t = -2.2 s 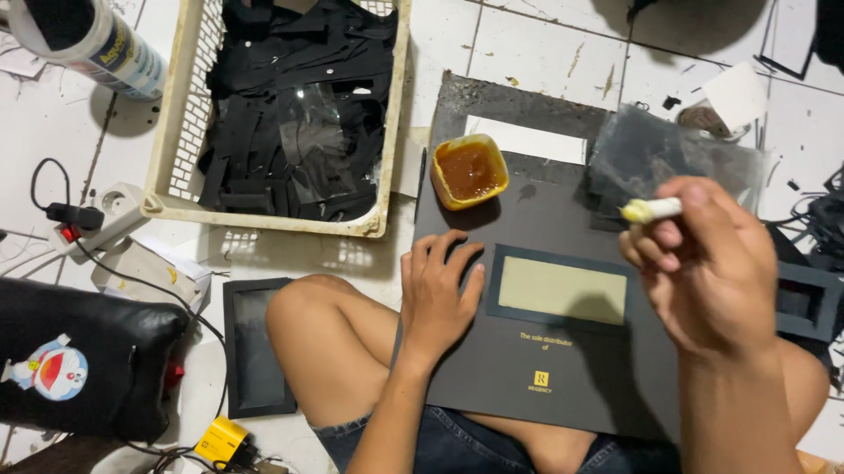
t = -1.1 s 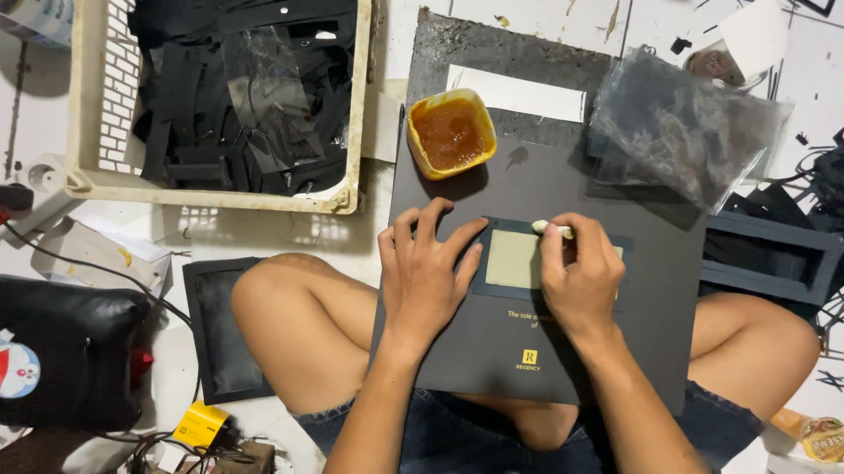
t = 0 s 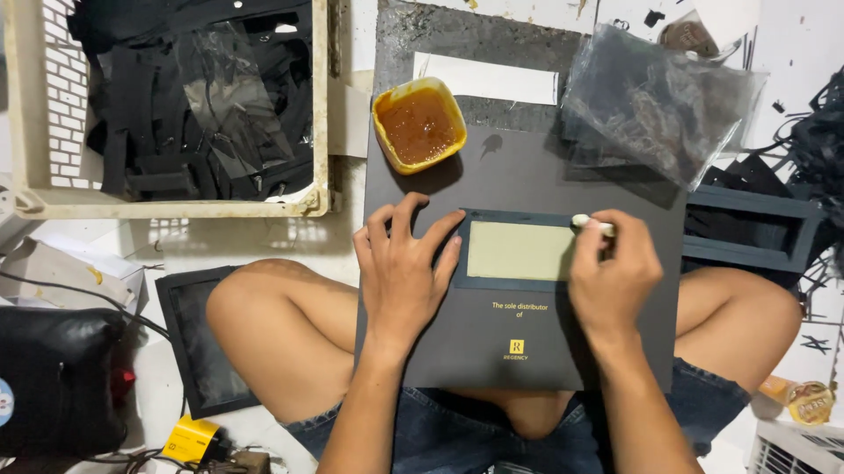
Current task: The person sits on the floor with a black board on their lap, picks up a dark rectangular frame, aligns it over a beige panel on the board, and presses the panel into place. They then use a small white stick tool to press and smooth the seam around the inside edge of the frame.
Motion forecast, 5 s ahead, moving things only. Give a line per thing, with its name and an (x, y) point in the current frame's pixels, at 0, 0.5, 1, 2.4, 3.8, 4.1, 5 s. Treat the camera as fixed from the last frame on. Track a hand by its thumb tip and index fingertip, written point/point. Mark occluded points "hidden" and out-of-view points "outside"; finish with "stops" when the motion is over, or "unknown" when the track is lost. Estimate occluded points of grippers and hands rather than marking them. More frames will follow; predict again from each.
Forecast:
small white glue stick tool: (593, 225) (454, 115) (479, 124) (502, 219) (507, 225) (587, 229) (476, 125)
right hand: (590, 227)/(591, 220) (452, 117)/(457, 104) (503, 90)/(497, 114) (505, 221)/(505, 214) (508, 227)/(509, 221) (593, 229)/(594, 227) (483, 133)/(484, 114)

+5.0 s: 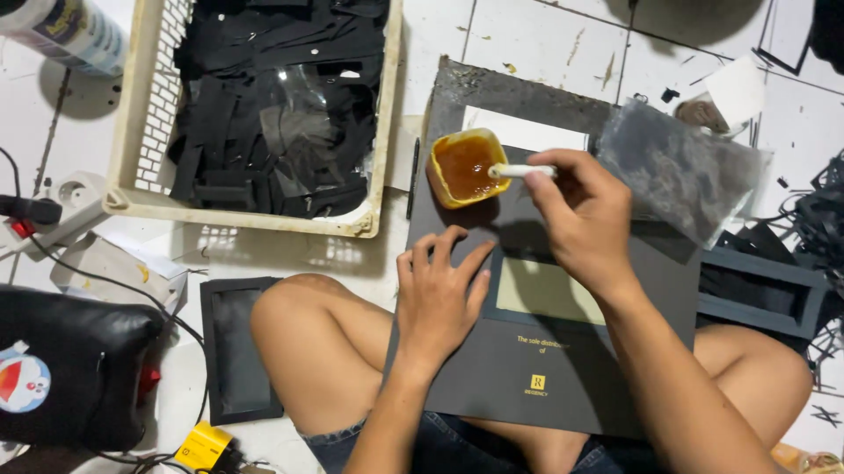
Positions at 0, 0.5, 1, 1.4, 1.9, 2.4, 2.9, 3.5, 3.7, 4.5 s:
small white glue stick tool: (524, 171) (495, 163) (651, 214) (725, 292) (596, 271) (633, 282) (615, 278) (606, 275) (630, 280) (581, 270)
right hand: (529, 179)/(531, 163) (503, 150)/(509, 152) (683, 199)/(653, 209) (765, 293)/(753, 284) (607, 271)/(607, 266) (636, 280)/(636, 279) (620, 281)/(622, 278) (612, 277)/(613, 275) (629, 279)/(631, 277) (583, 274)/(583, 268)

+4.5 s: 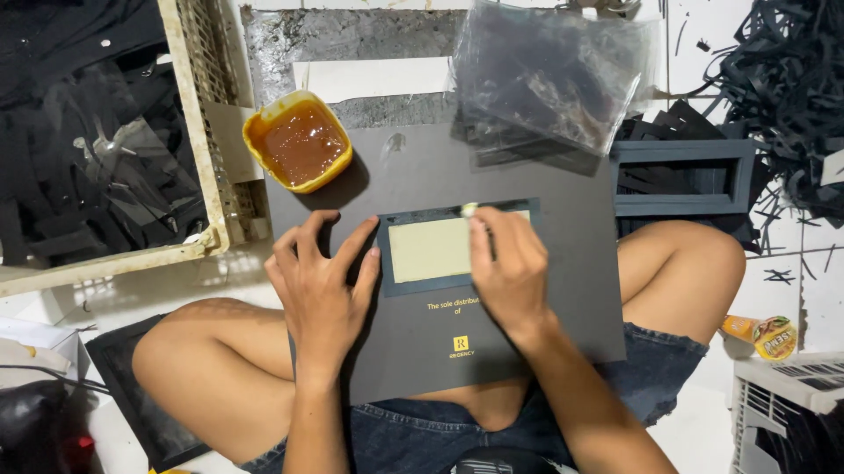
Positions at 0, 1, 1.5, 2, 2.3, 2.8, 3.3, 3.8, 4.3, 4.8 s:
small white glue stick tool: (473, 213) (549, 207) (554, 222) (551, 229) (547, 210) (541, 218) (307, 122) (381, 126) (575, 162) (647, 209)
right hand: (478, 216)/(474, 211) (553, 210)/(552, 204) (555, 216)/(554, 215) (554, 220)/(553, 222) (554, 211)/(551, 210) (559, 219)/(551, 205) (293, 121)/(312, 111) (398, 96)/(390, 114) (621, 149)/(609, 143) (692, 200)/(680, 204)

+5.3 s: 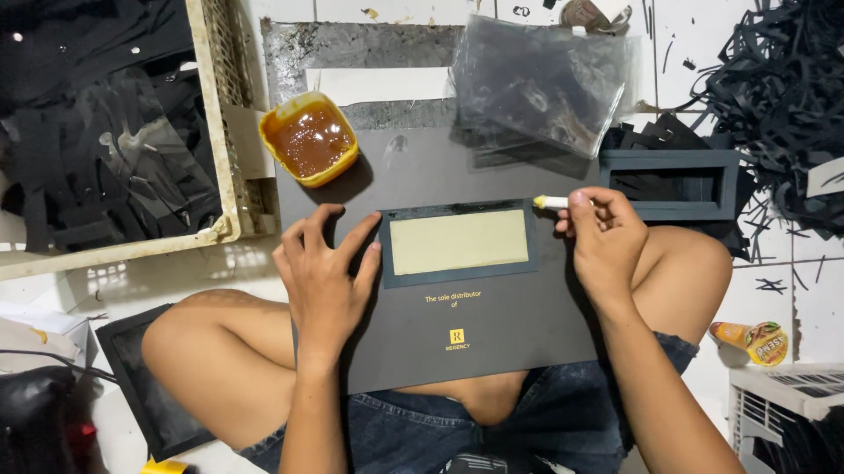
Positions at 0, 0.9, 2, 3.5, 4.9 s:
small white glue stick tool: (557, 201) (548, 231) (539, 273) (441, 280) (539, 207)
right hand: (577, 196)/(577, 194) (557, 229)/(559, 230) (542, 268)/(543, 270) (445, 283)/(444, 285) (545, 201)/(550, 208)

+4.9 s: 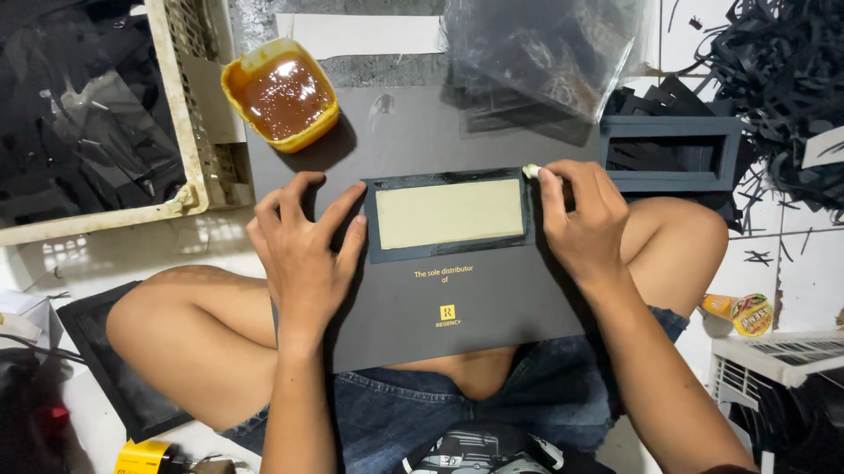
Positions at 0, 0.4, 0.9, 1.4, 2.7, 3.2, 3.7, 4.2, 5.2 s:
small white glue stick tool: (538, 174) (535, 219) (533, 194) (530, 193) (534, 231) (461, 253) (521, 177) (275, 96) (353, 144)
left hand: (364, 216)/(366, 188) (363, 216)/(364, 188) (361, 217)/(364, 190) (360, 217)/(361, 192) (359, 221)/(360, 194) (356, 222)/(356, 197) (332, 223)/(325, 188) stops
right hand: (544, 168)/(549, 175) (537, 212)/(543, 217) (541, 194)/(546, 199) (538, 191)/(542, 199) (541, 228)/(545, 232) (462, 248)/(463, 253) (553, 174)/(553, 162) (266, 93)/(284, 82) (359, 135)/(357, 137)

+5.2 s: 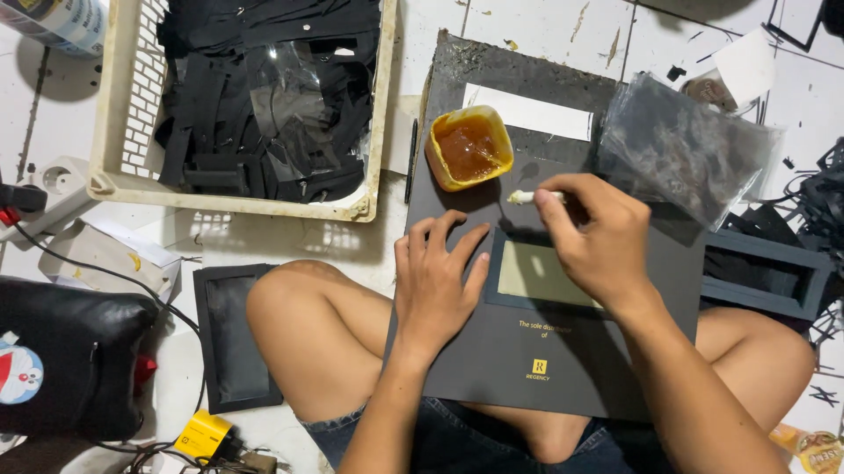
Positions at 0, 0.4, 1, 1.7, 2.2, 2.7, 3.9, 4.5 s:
small white glue stick tool: (534, 198) (589, 228) (528, 235) (509, 255) (503, 271) (502, 254) (499, 299) (501, 302)
left hand: (485, 254)/(487, 229) (481, 255)/(481, 223) (474, 245)/(477, 221) stops
right hand: (542, 192)/(541, 193) (624, 200)/(609, 225) (532, 231)/(536, 229) (510, 249)/(516, 250) (503, 270)/(509, 269) (503, 254)/(509, 255) (503, 299)/(508, 302) (511, 304)/(511, 311)

